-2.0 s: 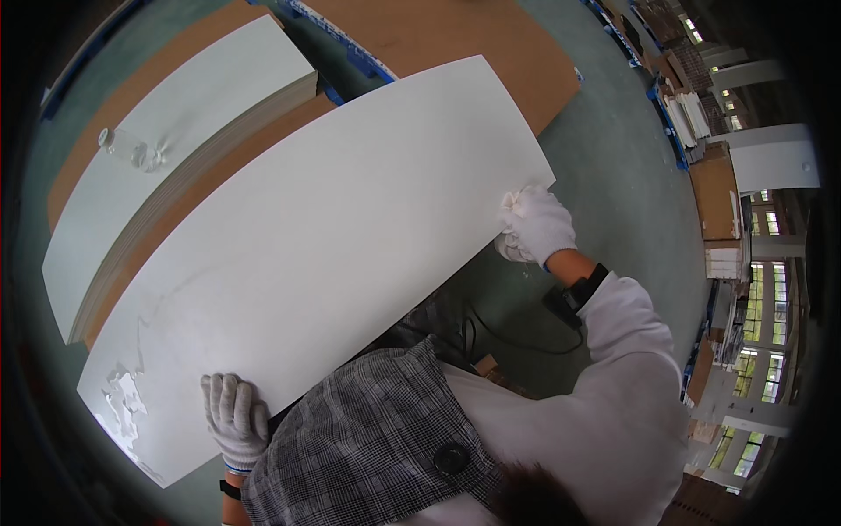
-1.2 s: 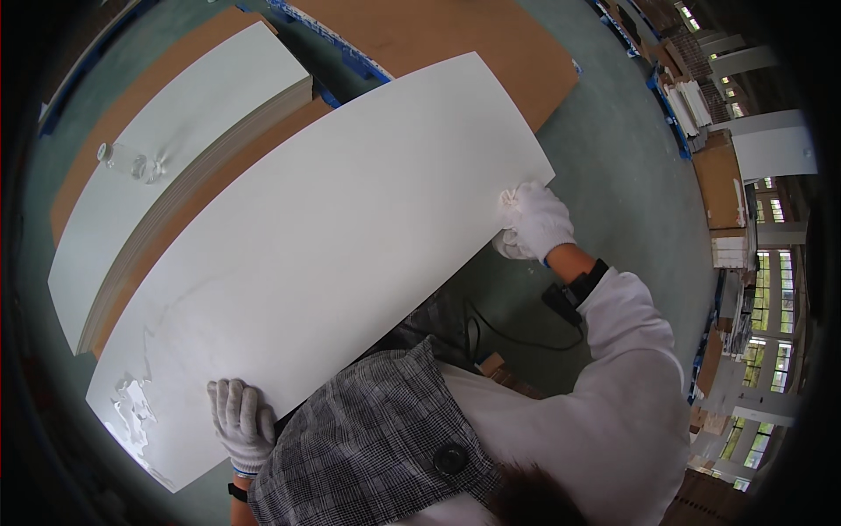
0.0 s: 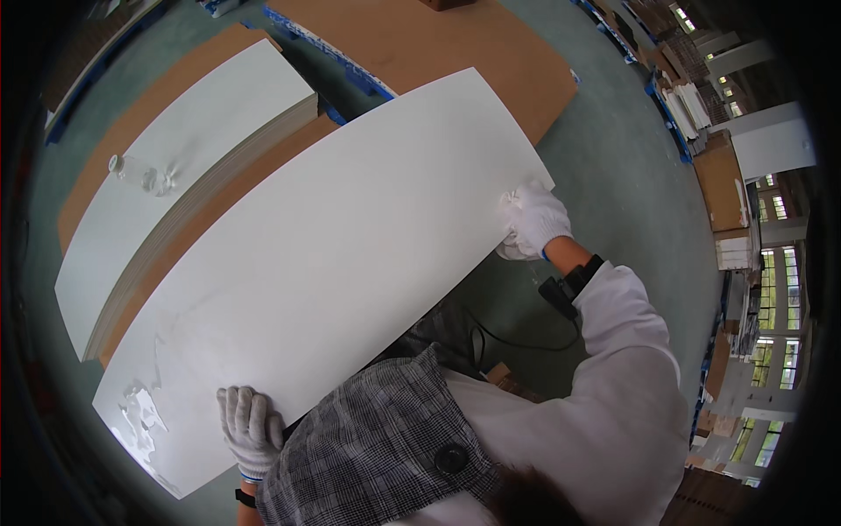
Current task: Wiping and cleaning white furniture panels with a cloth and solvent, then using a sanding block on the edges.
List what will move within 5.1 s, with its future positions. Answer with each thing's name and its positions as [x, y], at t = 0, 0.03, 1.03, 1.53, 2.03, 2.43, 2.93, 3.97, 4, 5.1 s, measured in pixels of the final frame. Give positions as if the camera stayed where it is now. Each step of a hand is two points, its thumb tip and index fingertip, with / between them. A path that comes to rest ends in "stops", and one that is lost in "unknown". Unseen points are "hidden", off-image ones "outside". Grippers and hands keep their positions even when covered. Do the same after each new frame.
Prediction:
large white furniture panel: [323, 259] [323, 259] [291, 275] [280, 290] [236, 334] [233, 326] [261, 314] [262, 323] [262, 320] [255, 330]
white wiping cloth: [510, 221] [510, 221] [427, 118] [485, 91] [272, 223] [240, 311] [167, 356] [205, 355] [178, 372] [162, 477]
left hand: [270, 414]/[258, 399] [270, 414]/[258, 399] [273, 412]/[266, 404] [276, 412]/[265, 402] [276, 404]/[265, 397] [272, 360]/[220, 321] [196, 360]/[175, 342] [229, 377]/[211, 350] [202, 379]/[182, 355] [164, 470]/[151, 472]
right hand: [502, 211]/[517, 204] [502, 211]/[517, 203] [381, 124]/[382, 106] [454, 105]/[458, 93] [272, 268]/[249, 228] [292, 165]/[282, 139] [348, 123]/[353, 120] [349, 121]/[353, 117] [351, 121]/[355, 117] [371, 109]/[373, 107]

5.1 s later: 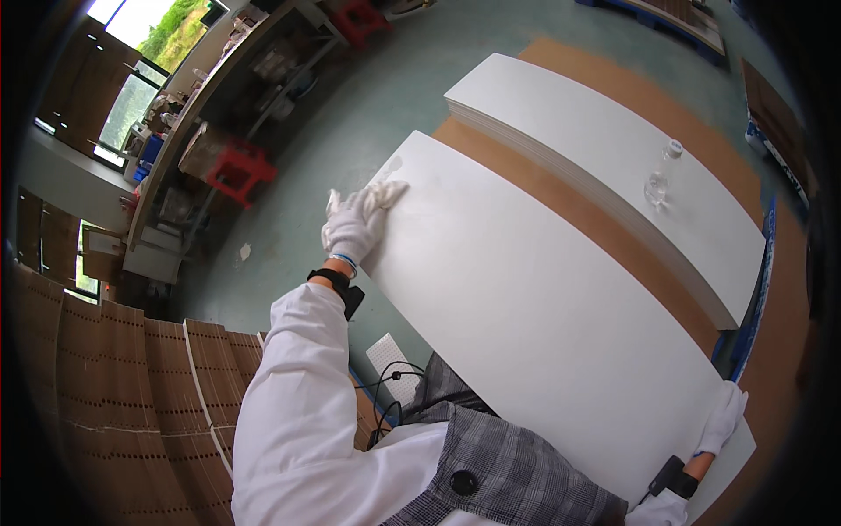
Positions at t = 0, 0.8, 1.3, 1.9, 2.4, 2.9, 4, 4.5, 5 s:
large white furniture panel: [532, 309] [553, 306] [539, 314] [600, 361] [605, 366] [609, 368] [564, 345] [558, 303] [540, 319]
white wiping cloth: [368, 205] [395, 183] [444, 174] [416, 135] hidden hidden [296, 227] [406, 220] [491, 233]
left hand: [379, 210]/[369, 191] [405, 185]/[399, 170] [462, 196]/[463, 172] [417, 132]/[416, 124] [399, 136]/[400, 130] [384, 147]/[380, 140] [329, 237]/[320, 208] [375, 208]/[372, 181] [470, 245]/[473, 223]

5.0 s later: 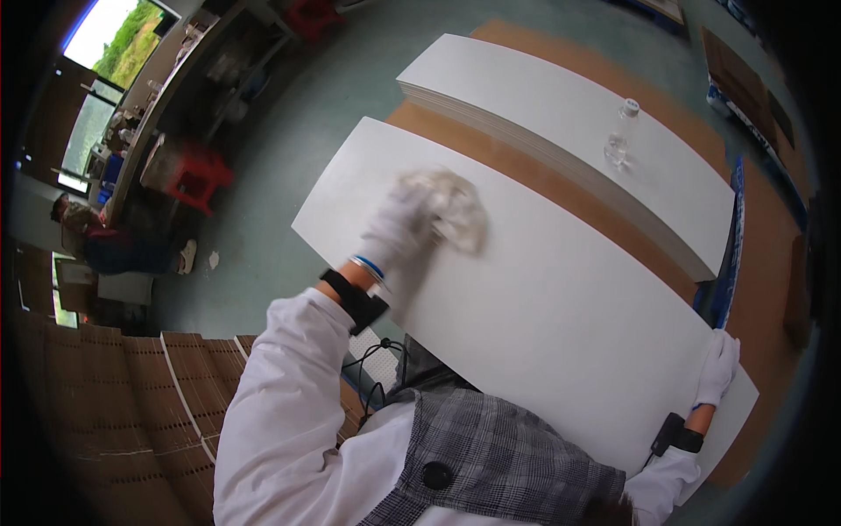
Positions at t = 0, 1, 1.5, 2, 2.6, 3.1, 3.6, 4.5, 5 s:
large white furniture panel: [510, 289] [496, 294] [499, 293] [506, 287] [500, 272] [505, 273] [518, 267] stops
white wiping cloth: [447, 208] [336, 187] [353, 153] [382, 140] [294, 229] [342, 241] [332, 229] [306, 216] [277, 241]
left hand: [427, 222]/[427, 200] [332, 206]/[328, 188] [349, 174]/[345, 156] [376, 159]/[374, 143] [288, 252]/[282, 241] [336, 258]/[324, 239] [327, 252]/[318, 236] [301, 235]/[292, 224] [269, 248]/[259, 228]

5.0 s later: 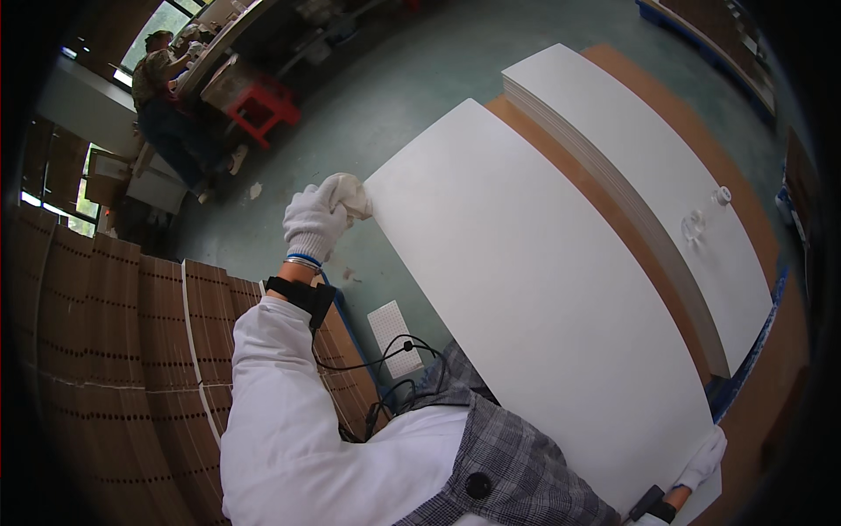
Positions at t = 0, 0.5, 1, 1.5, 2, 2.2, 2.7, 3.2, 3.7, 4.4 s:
white wiping cloth: [347, 197] [381, 245] [372, 238] [374, 237] [376, 237] [373, 233] [379, 240] [375, 229] [375, 226] [402, 199]
left hand: [336, 202]/[331, 177] [378, 238]/[369, 206] [367, 234]/[367, 204] [367, 237]/[367, 207] [368, 237]/[368, 207] [365, 233]/[366, 204] [371, 236]/[370, 210] [372, 218]/[377, 196] [373, 218]/[381, 198] [397, 219]/[409, 191]

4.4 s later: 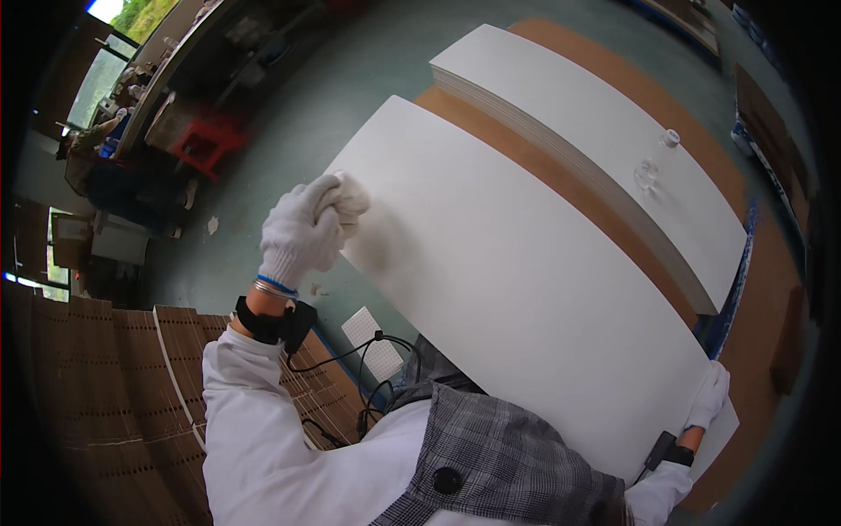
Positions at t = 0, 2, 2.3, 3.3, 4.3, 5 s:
large white furniture panel: [519, 276] hidden hidden [526, 290] [537, 258] [628, 368]
white wiping cloth: [342, 205] [384, 188] [547, 316] [573, 327] [682, 317] [627, 345]
left hand: [341, 226]/[347, 196] [347, 180]/[348, 156] [508, 331]/[546, 322] [498, 300]/[504, 255] [309, 333]/[309, 331] [558, 325]/[571, 239]

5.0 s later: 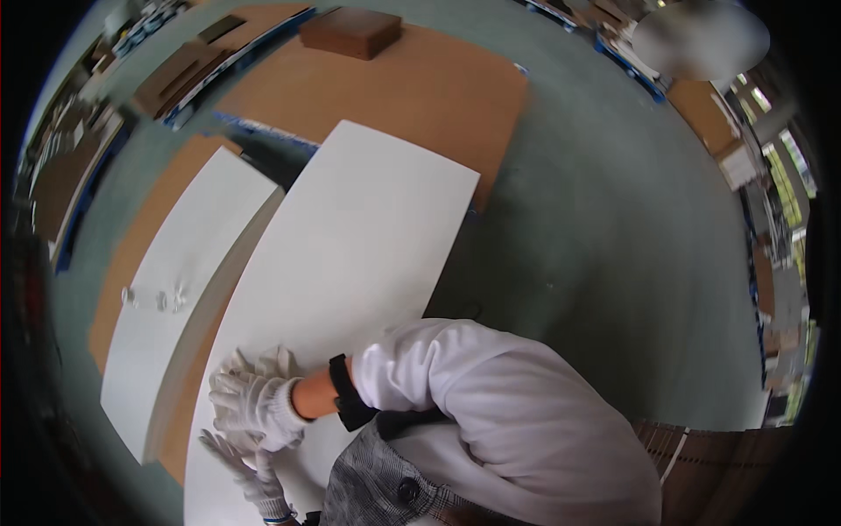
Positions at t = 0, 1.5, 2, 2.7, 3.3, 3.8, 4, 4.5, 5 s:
large white furniture panel: [300, 342] [304, 325] [285, 389] [258, 478] [242, 514] [236, 519] stops
white wiping cloth: [256, 384] [280, 394] stops
blue sanding block: hidden [498, 116] [182, 272] [152, 458] [158, 520] outside outside outside [150, 513]
left hand: [257, 452]/[199, 438] [292, 438]/[248, 416] [258, 489]/[225, 488] outside outside stops
right hand: [259, 438]/[226, 421] [491, 127]/[493, 120] [198, 285]/[174, 269] [144, 462]/[137, 446] [157, 524]/[146, 520] outside outside outside [138, 515]/[142, 509]

